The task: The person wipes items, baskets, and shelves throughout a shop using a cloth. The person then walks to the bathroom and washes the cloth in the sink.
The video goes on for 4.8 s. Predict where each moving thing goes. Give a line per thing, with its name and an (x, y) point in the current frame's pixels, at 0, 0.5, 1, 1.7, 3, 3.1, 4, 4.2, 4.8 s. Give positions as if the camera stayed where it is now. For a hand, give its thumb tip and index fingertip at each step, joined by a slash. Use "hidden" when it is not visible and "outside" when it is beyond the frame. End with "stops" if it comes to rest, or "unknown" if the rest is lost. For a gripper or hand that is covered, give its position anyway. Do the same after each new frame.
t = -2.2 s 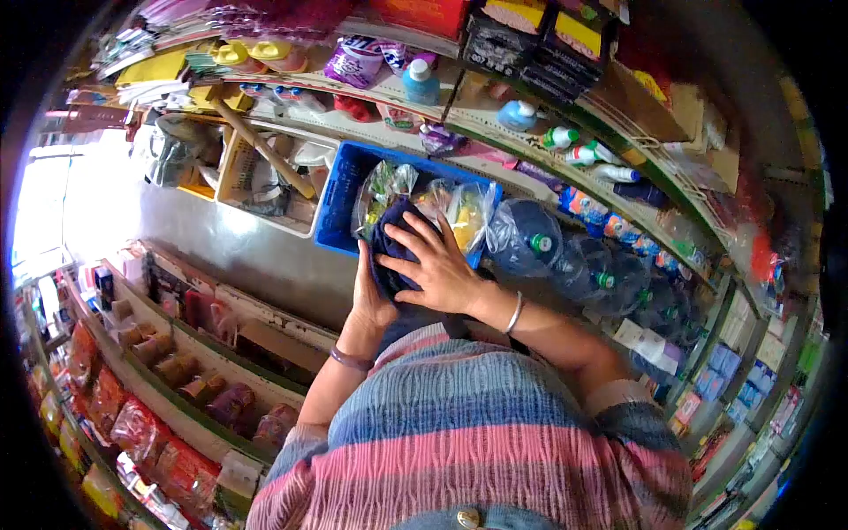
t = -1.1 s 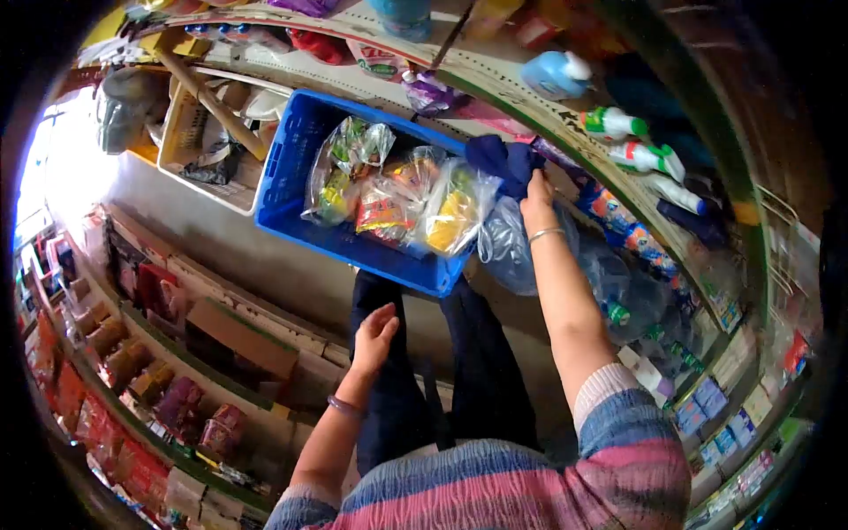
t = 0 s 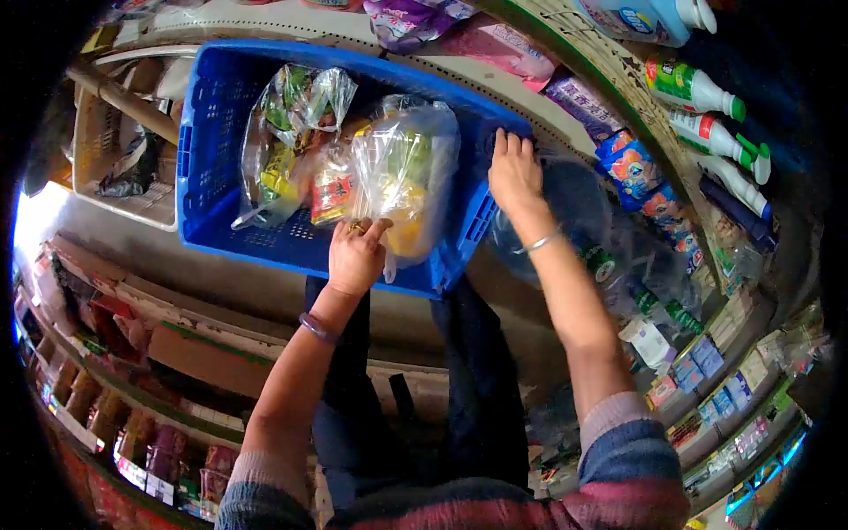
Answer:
dark blue cloth: (496, 148) (489, 151) (490, 150) (491, 147) (481, 154) (481, 154) (531, 137) (496, 115) (479, 112)
clear bag of yellow and green goods: (404, 179) (405, 179) (407, 180) (409, 176) (412, 177) (413, 177) (412, 177) (408, 178) (422, 183)
left hand: (373, 242)/(387, 225) (367, 235)/(383, 215) (371, 236)/(385, 215) (370, 232)/(386, 212) (371, 232)/(388, 211) (370, 232)/(387, 211) (372, 235)/(387, 216) (372, 236)/(387, 215) (409, 252)/(425, 224)
right hand: (501, 153)/(502, 132) (492, 161)/(499, 139) (484, 152)/(505, 145) (499, 151)/(519, 131) (481, 141)/(507, 135) (486, 143)/(510, 137) (527, 151)/(556, 133) (477, 114)/(514, 99) (483, 113)/(497, 98)

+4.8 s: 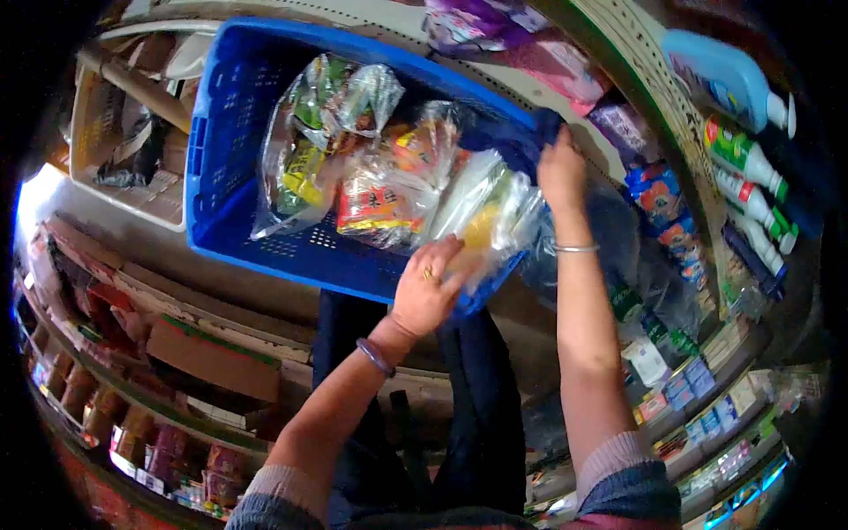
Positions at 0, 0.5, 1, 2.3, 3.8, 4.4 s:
dark blue cloth: (537, 139) (248, 51) (189, 117) (176, 248) (467, 320) (343, 334)
left hand: (455, 284)/(478, 259) (199, 241)/(173, 252) (189, 224)/(176, 232) (217, 282)/(225, 265) (317, 259)/(314, 252) (296, 290)/(296, 278)
right hand: (543, 141)/(557, 126) (248, 38)/(260, 11) (204, 115)/(183, 116) (188, 255)/(176, 252) (460, 320)/(461, 316) (370, 344)/(358, 318)

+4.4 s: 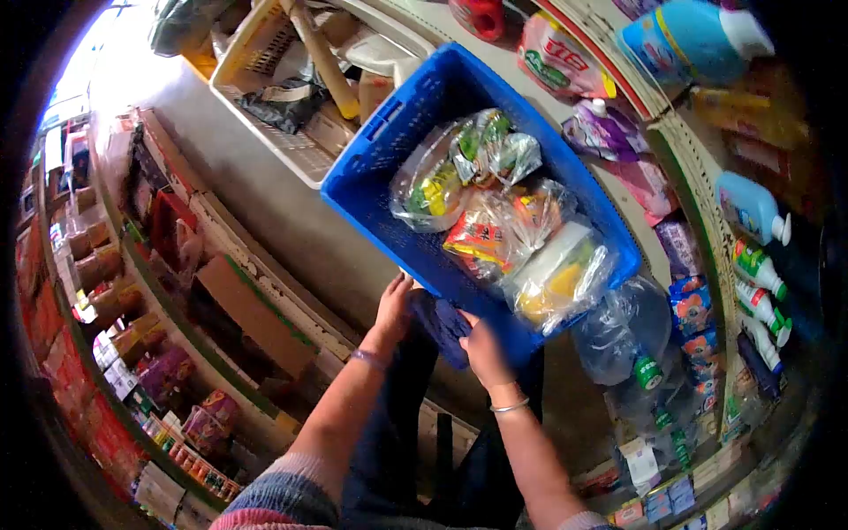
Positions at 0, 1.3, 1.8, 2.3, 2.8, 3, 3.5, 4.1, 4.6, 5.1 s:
dark blue cloth: (441, 325) (272, 512) outside outside (110, 346) (129, 305) (237, 164) (269, 70) outside outside
long cardboard tube: (318, 53) (318, 53) (318, 53) (318, 53) (318, 53) (318, 53) (318, 53) (325, 21) (273, 42) (279, 52)
left hand: (408, 279)/(403, 273) (222, 403)/(317, 418) outside outside (116, 357)/(127, 351) (113, 323)/(134, 308) (178, 110)/(185, 100) outside (230, 3)/(221, 2) (322, 1)/outside
right hand: (460, 339)/(460, 316) outside outside/(551, 528) outside (104, 374)/(108, 317) (128, 324)/(144, 290) (235, 155)/(270, 142) (272, 61)/(289, 63) outside (332, 10)/outside

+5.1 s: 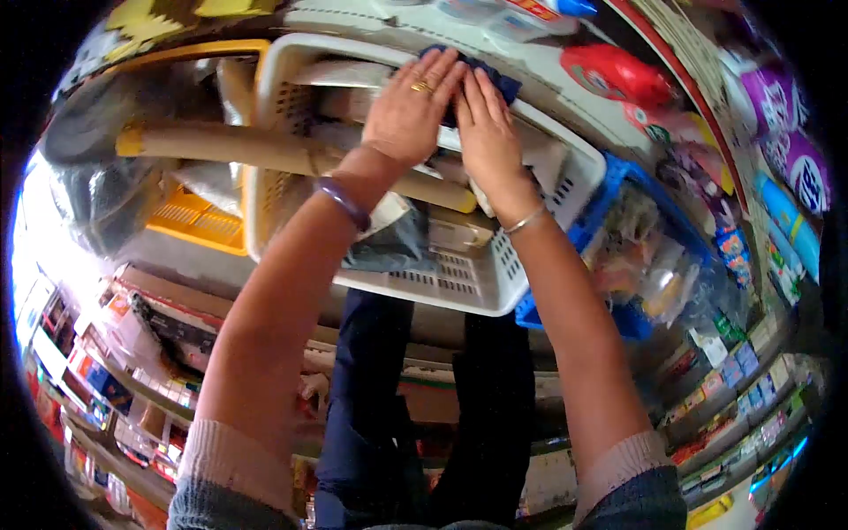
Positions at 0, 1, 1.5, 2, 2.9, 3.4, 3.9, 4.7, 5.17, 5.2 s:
dark blue cloth: (474, 79) (538, 247) (459, 293) (241, 260) (292, 38) (234, 233) (283, 359) (363, 324) (346, 298) (351, 296)
long cardboard tube: (292, 155) (292, 155) (292, 155) (292, 155) (311, 88) (338, 83) (335, 71) stops
white plastic basket: (417, 172) (417, 172) (417, 172) (417, 172) (417, 172) (417, 172) (417, 172) (391, 181) (411, 175) (415, 176)
left hand: (443, 100)/(460, 61) (515, 280)/(533, 263) (443, 318)/(455, 300) (217, 283)/(223, 263) (265, 79)/(263, 50) (244, 264)/(239, 236) (267, 365)/(269, 346) (242, 272)/(228, 253) (268, 246)/(275, 247) (271, 247)/(277, 249)
right hand: (464, 114)/(462, 88) (501, 284)/(525, 261) (426, 323)/(448, 301) (247, 297)/(244, 257) (347, 153)/(356, 110) (336, 144)/(344, 98) (253, 343)/(243, 293) (359, 319)/(362, 308) (375, 274)/(355, 268) (379, 272)/(360, 267)

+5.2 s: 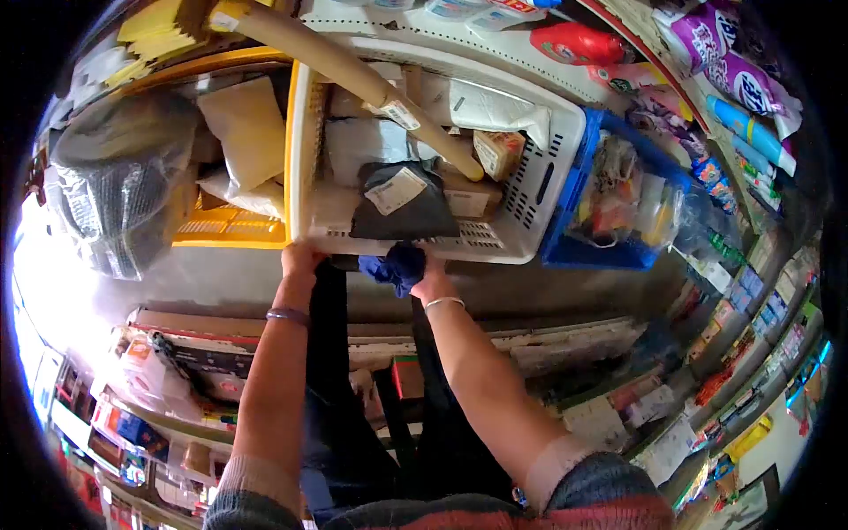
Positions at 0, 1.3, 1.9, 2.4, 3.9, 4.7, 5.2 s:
dark blue cloth: (395, 266) (268, 137) (213, 101) (270, 59) (120, 234) (276, 401) (440, 305)
large bubble-wrapped package: (123, 179) (123, 179) (123, 179) (123, 179) (121, 186) (215, 188) (443, 184)
yellow plastic basket: (216, 152) (207, 154) (215, 151) (218, 152) (197, 155) stops
left hand: (310, 237)/(316, 238) (212, 237)/(218, 234) (204, 223)/(212, 220) (208, 225)/(216, 220) (104, 260)/(117, 252) (136, 318)/(144, 292) (297, 204)/(291, 171)
right hand: (416, 240)/(399, 238) (263, 169)/(261, 137) (216, 125)/(212, 88) (266, 93)/(267, 66) (128, 222)/(108, 175) (281, 360)/(312, 312) (439, 293)/(490, 291)

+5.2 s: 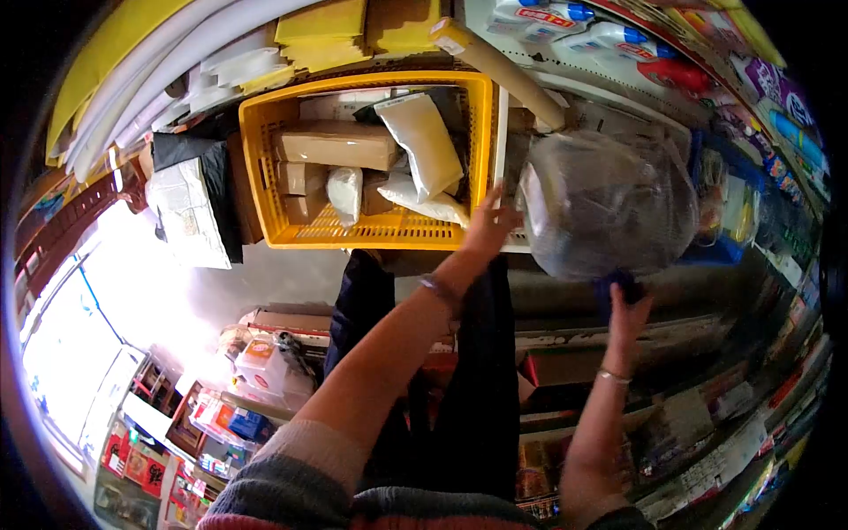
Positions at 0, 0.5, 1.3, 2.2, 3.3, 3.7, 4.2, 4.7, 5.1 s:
dark blue cloth: (616, 291) (417, 99) (240, 128) (251, 195) (338, 228) (442, 233) (304, 235) (366, 229) (372, 226)
yellow plastic basket: (368, 162) (368, 162) (368, 162) (368, 162) (368, 162) (299, 182) (294, 182) (323, 160) (321, 163)
left hand: (513, 212)/(498, 184) (274, 234)/(249, 221) (273, 240)/(254, 222) (257, 246)/(256, 237) (275, 246)/(284, 241) (286, 243)/(294, 240) stops
right hand: (619, 282)/(648, 281) (414, 97)/(439, 72) (244, 134)/(233, 113) (255, 210)/(248, 192) (352, 247)/(334, 224) (442, 248)/(442, 243) (312, 254)/(299, 241) (367, 242)/(367, 236) (371, 239)/(369, 232)

